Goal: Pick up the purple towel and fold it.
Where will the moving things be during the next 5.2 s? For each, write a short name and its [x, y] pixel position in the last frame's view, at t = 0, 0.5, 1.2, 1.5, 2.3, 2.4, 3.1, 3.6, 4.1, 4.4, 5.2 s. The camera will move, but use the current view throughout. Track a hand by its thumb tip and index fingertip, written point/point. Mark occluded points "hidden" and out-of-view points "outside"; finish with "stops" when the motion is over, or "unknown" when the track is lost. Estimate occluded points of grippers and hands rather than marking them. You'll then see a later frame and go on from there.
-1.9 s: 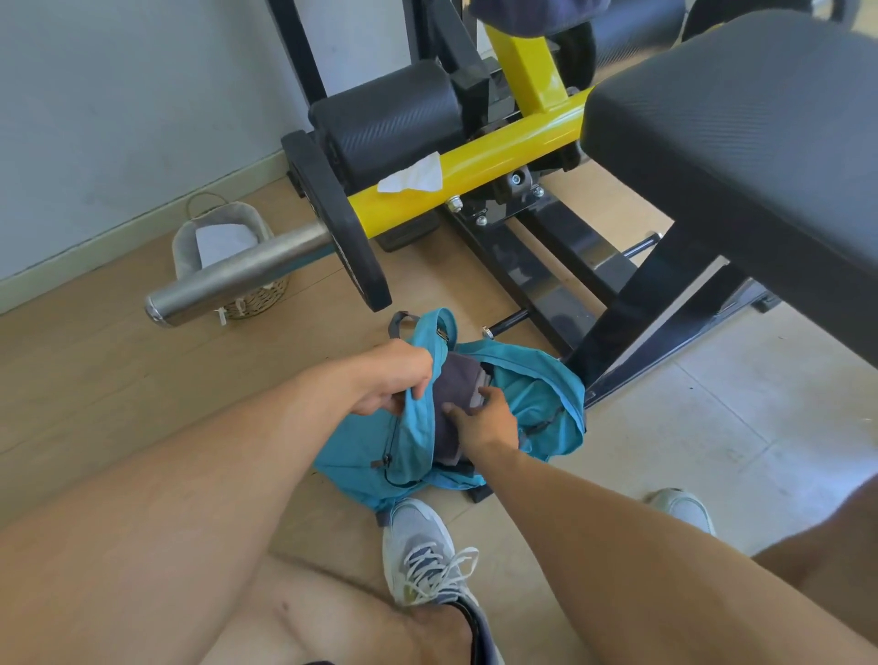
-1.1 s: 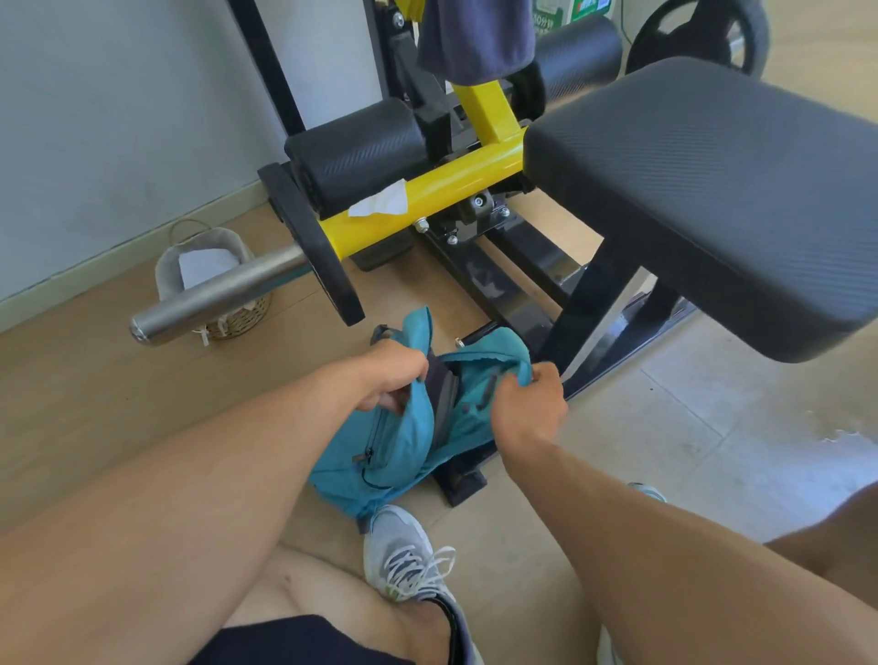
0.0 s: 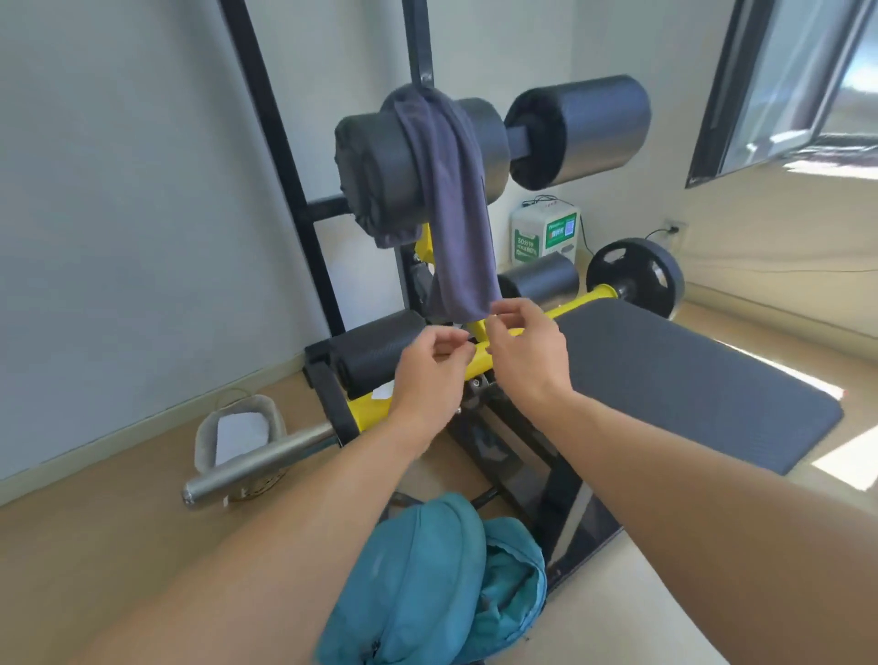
purple towel: [453, 192] [452, 196] [529, 300] [615, 458] [585, 487] [581, 483] [551, 462] [534, 503] [535, 468] [508, 486] [501, 491]
left hand: [469, 341]/[471, 338] [473, 345]/[474, 338] [496, 358]/[469, 314] [530, 402]/[535, 370] [534, 432]/[524, 426] [538, 430]/[531, 423] [433, 409]/[444, 423] [498, 393]/[511, 424] [524, 453]/[516, 441] [501, 417]/[518, 415] [497, 410]/[508, 403]
right hand: [494, 316]/[492, 303] [452, 200]/[504, 204] [564, 342]/[577, 345] [587, 411]/[578, 398] [565, 444]/[553, 418] [566, 432]/[555, 426] [575, 367]/[578, 383] [510, 431]/[523, 445] [535, 377]/[529, 392] [525, 402]/[519, 380] [513, 407]/[523, 410]

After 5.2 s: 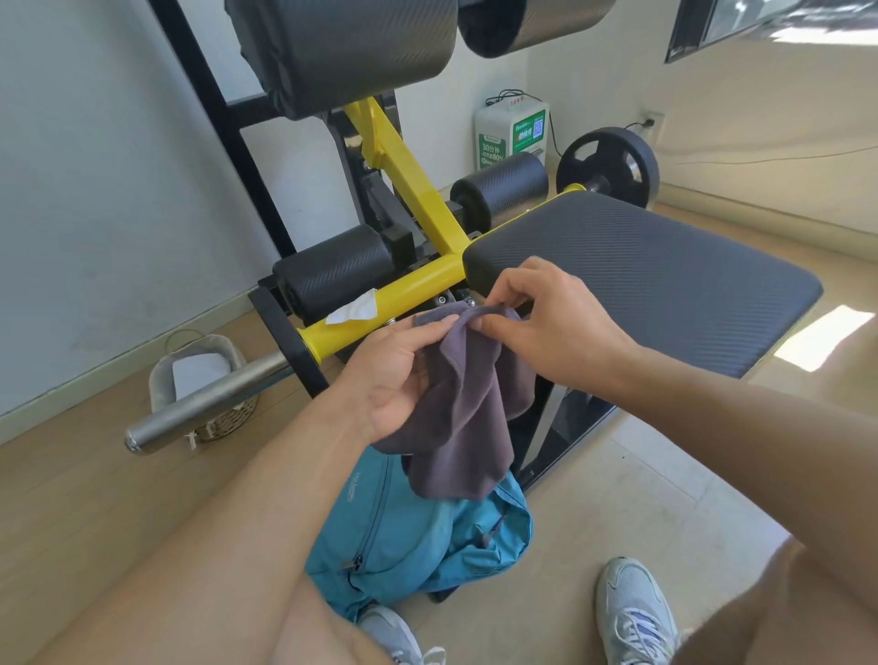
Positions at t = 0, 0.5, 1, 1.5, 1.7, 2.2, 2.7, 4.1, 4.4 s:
purple towel: [464, 404] [489, 419] [504, 425] [502, 424] [504, 426] [442, 413] [433, 419] [433, 426] [478, 429]
left hand: [456, 319]/[468, 310] [451, 325]/[470, 324] [449, 329]/[485, 326] [459, 330]/[488, 330] [463, 333]/[489, 333] [371, 298]/[390, 321] [288, 334]/[309, 347] [418, 317]/[426, 322] [440, 330]/[458, 336]
right hand: [474, 313]/[485, 315] [466, 339]/[479, 340] [464, 327]/[467, 330] [466, 322]/[476, 324] [465, 326]/[476, 324] [473, 400]/[485, 382] [498, 375]/[506, 367] [485, 369]/[460, 370] [464, 350]/[474, 349]

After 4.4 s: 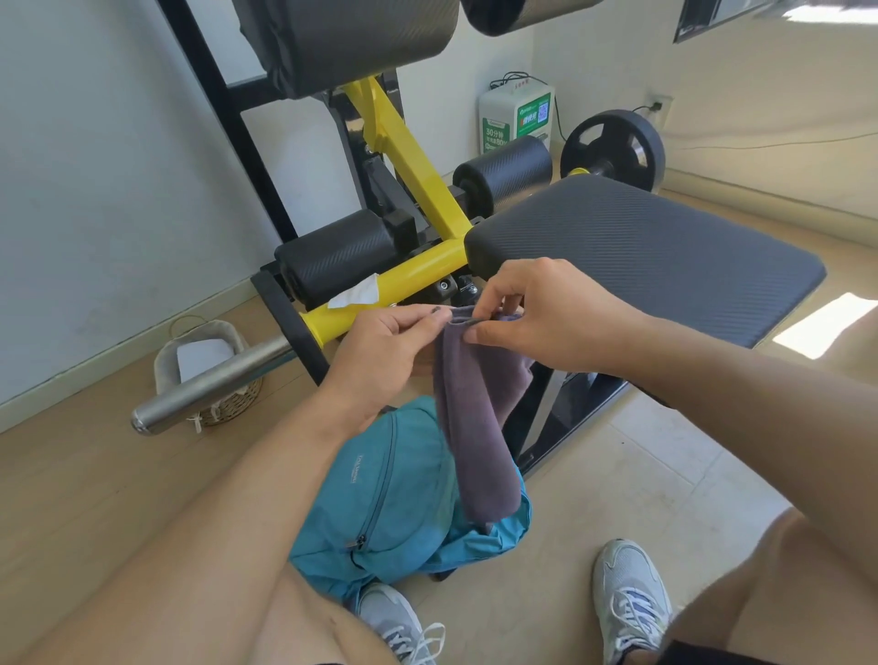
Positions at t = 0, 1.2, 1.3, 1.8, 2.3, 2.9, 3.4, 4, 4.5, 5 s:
purple towel: [477, 409] [480, 379] [478, 384] [433, 414] [456, 406] [447, 383] [424, 378] [453, 417] [439, 420] [438, 403]
left hand: [440, 311]/[458, 317] [430, 315]/[436, 316] [428, 315]/[436, 319] [425, 346]/[414, 322] [454, 350]/[467, 310] [375, 302]/[373, 291] [320, 332]/[315, 329] [445, 325]/[459, 336] [439, 331]/[457, 340] [441, 324]/[456, 330]
right hand: [464, 330]/[473, 329] [513, 327]/[521, 299] [511, 342]/[523, 321] [476, 416]/[427, 396] [471, 399]/[451, 350] [505, 428]/[489, 395] [500, 375]/[506, 361] [456, 360]/[464, 324] [452, 342]/[458, 327] [467, 327]/[473, 321]

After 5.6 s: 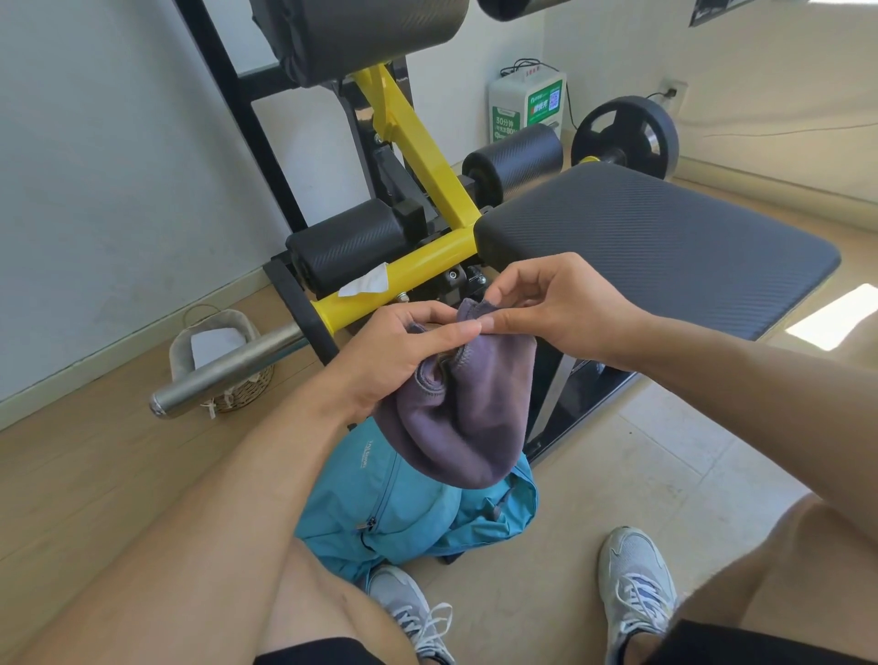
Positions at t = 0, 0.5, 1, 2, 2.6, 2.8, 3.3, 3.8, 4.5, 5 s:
purple towel: [460, 400] [455, 390] [474, 388] [483, 356] [471, 396] [469, 397] [456, 384] [479, 402] [472, 384] [453, 399]
left hand: [475, 326]/[479, 332] [453, 322]/[462, 318] [467, 313]/[460, 316] [386, 317]/[395, 323] [430, 313]/[458, 332] [424, 310]/[459, 325] [434, 308]/[453, 323] [456, 335]/[471, 347] [447, 359]/[441, 331] [436, 305]/[442, 320]
right hand: [481, 321]/[485, 310] [476, 334]/[497, 335] [471, 319]/[499, 325] [519, 248]/[551, 276] [432, 314]/[454, 321] [429, 317]/[448, 321] [464, 331]/[448, 305] [486, 368]/[500, 349] [492, 362]/[488, 339] [452, 359]/[465, 351]

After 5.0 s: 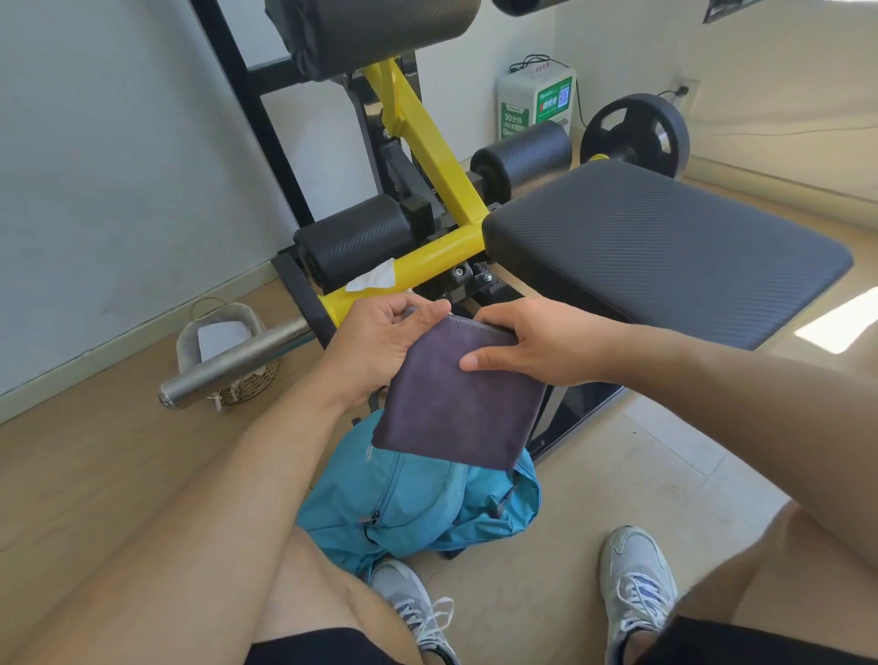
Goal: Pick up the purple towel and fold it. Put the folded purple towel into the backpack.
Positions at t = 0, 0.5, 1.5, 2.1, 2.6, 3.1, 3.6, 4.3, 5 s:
teal backpack: [418, 491] [418, 491] [418, 491] [418, 491] [418, 491] [418, 491] [418, 491] [433, 482] [429, 468]
purple towel: [460, 395] [473, 385] [472, 368] [455, 374] [479, 360] [472, 371] [492, 374] [511, 388] [508, 397]
left hand: [444, 301]/[450, 316] [457, 344]/[462, 342] [456, 349]/[458, 336] [445, 329]/[464, 343] [436, 345]/[467, 347] [444, 328]/[449, 333] [458, 315]/[468, 318] [487, 448]/[470, 415] [410, 462]/[409, 444]
right hand: [460, 355]/[472, 347] [477, 352]/[486, 342] [479, 338]/[493, 311] [442, 352]/[454, 334] [480, 386]/[476, 350] [496, 374]/[467, 351] [477, 369]/[476, 357] [502, 380]/[512, 367] [501, 396]/[505, 382]

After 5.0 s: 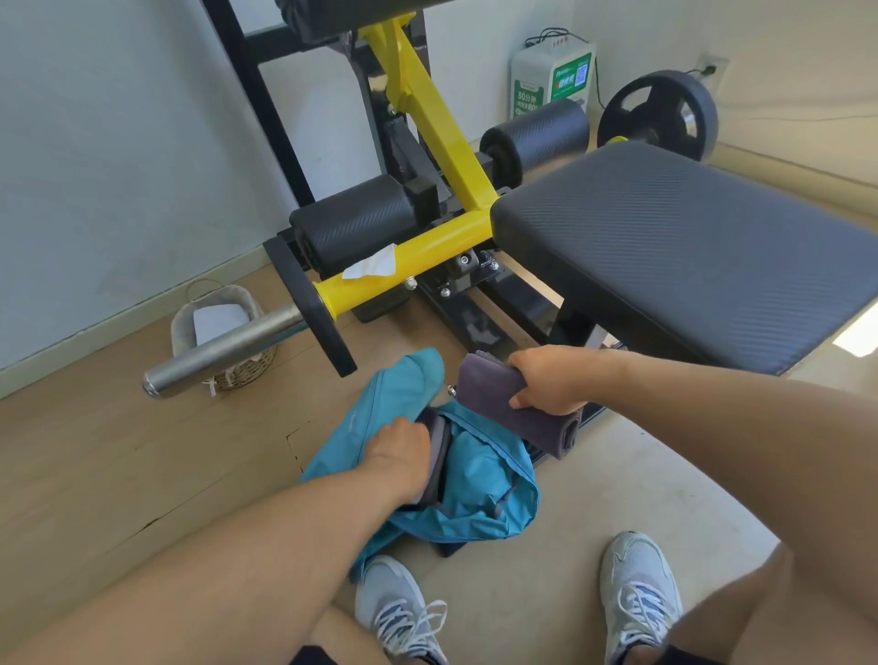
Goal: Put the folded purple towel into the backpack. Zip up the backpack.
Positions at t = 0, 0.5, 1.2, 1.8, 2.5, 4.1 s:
teal backpack: [425, 473] [396, 486] [384, 483] [402, 481] [372, 482] [357, 419]
purple towel: [513, 403] [493, 420] [434, 463] [446, 467] hidden hidden
left hand: [406, 463]/[406, 443] [367, 421]/[365, 417] [386, 427]/[388, 424] [396, 440]/[398, 438] [402, 417]/[416, 437] [363, 282]/[295, 329]
right hand: [505, 398]/[509, 382] [490, 414]/[499, 404] [447, 464]/[455, 475] [521, 500]/[529, 507] [404, 431]/[410, 429] [429, 414]/[435, 410]

